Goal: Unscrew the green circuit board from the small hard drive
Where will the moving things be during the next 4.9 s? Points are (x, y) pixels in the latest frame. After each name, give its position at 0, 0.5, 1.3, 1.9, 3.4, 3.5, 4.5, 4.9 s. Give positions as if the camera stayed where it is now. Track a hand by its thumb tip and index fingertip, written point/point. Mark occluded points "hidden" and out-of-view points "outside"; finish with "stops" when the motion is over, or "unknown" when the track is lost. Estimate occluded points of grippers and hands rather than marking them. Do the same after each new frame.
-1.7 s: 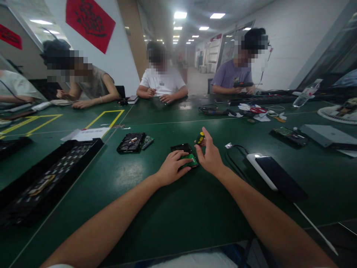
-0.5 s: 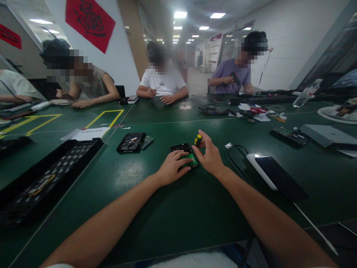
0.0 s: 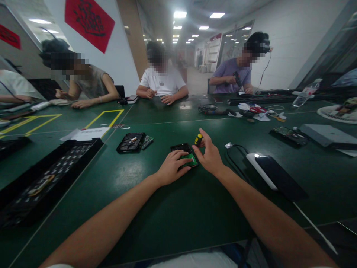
yellow and black screwdriver: (198, 140) (198, 140) (242, 144) (243, 150) (206, 140) (205, 140) (197, 136) (201, 138)
right hand: (195, 147)/(200, 129) (196, 146)/(200, 129) (244, 153)/(245, 149) (245, 157)/(247, 155) (199, 145)/(207, 131) (199, 145)/(207, 131) (195, 143)/(198, 124) (196, 141)/(199, 128)

